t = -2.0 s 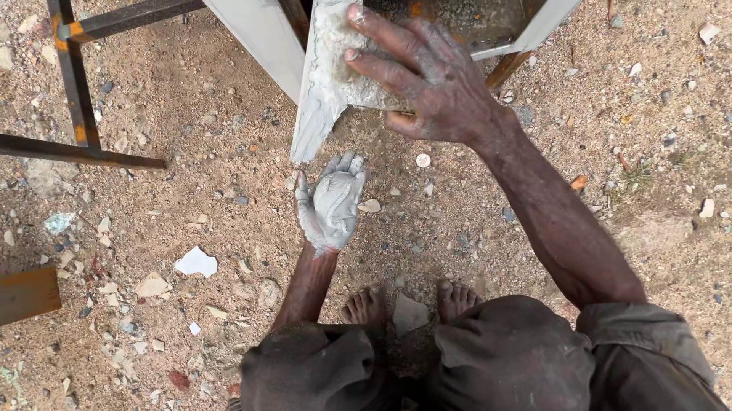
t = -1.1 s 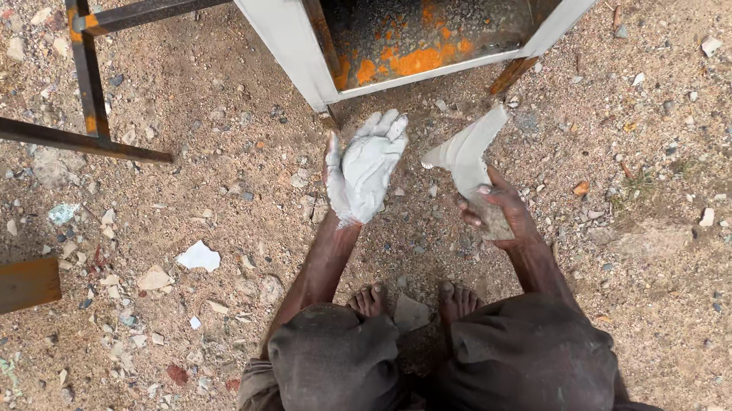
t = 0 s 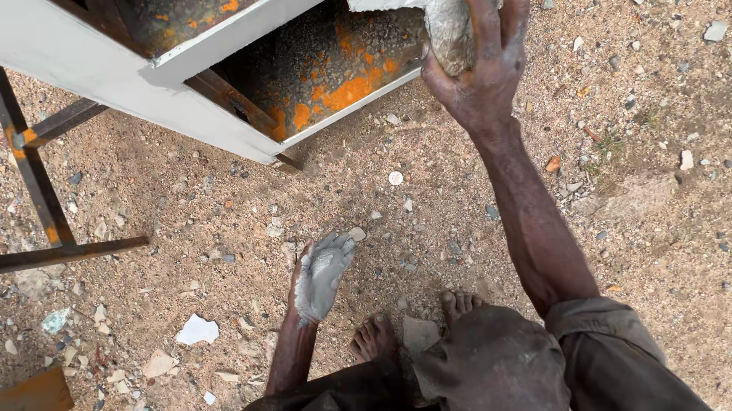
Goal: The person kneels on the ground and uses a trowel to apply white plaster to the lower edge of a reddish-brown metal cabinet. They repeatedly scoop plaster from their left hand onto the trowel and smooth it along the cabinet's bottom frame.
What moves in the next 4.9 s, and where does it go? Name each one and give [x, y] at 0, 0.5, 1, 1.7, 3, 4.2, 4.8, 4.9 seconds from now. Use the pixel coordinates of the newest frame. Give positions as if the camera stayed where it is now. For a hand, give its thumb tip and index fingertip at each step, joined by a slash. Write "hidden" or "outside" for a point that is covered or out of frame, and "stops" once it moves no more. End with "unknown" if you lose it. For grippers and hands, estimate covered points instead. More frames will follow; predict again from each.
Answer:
wide plaster-coated putty trowel: [440, 17] [443, 16] [457, 8] [417, 13] [412, 34] [445, 163] [410, 169] [410, 138]
left hand: [308, 243]/[333, 236] [317, 242]/[343, 236] [319, 241]/[343, 237] [319, 241]/[341, 235] [327, 238]/[352, 232] [290, 200]/[334, 165] [256, 220]/[293, 173] [268, 219]/[302, 183]
right hand: [440, 53]/outside [439, 57]/[476, 7] [438, 32]/outside [416, 56]/outside [417, 82]/[441, 20] [489, 182]/[429, 170] [430, 217]/[414, 165] [428, 187]/[414, 133]

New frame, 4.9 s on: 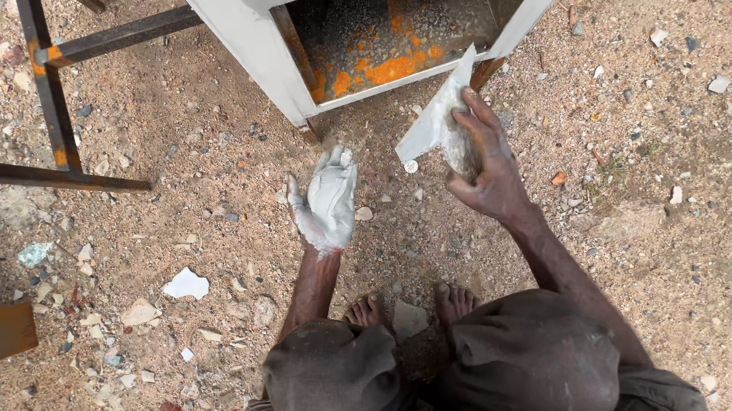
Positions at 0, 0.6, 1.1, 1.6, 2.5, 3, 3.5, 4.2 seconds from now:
wide plaster-coated putty trowel: [444, 121] [431, 43] [528, 112] [467, 176] [418, 218] [431, 193] [388, 204] [466, 188]
left hand: [287, 179]/[326, 150] [302, 202]/[336, 184] [328, 153]/[379, 131] [320, 150]/[369, 125] [322, 138]/[350, 108] [299, 157]/[344, 146] [301, 183]/[346, 152] [309, 173]/[364, 147]
right hand: [449, 173]/[450, 116] [447, 91]/[454, 37] [538, 158]/[507, 112] [482, 198]/[464, 172] [450, 210]/[406, 232] [461, 204]/[416, 200] [404, 246]/[388, 197] [483, 203]/[451, 191]

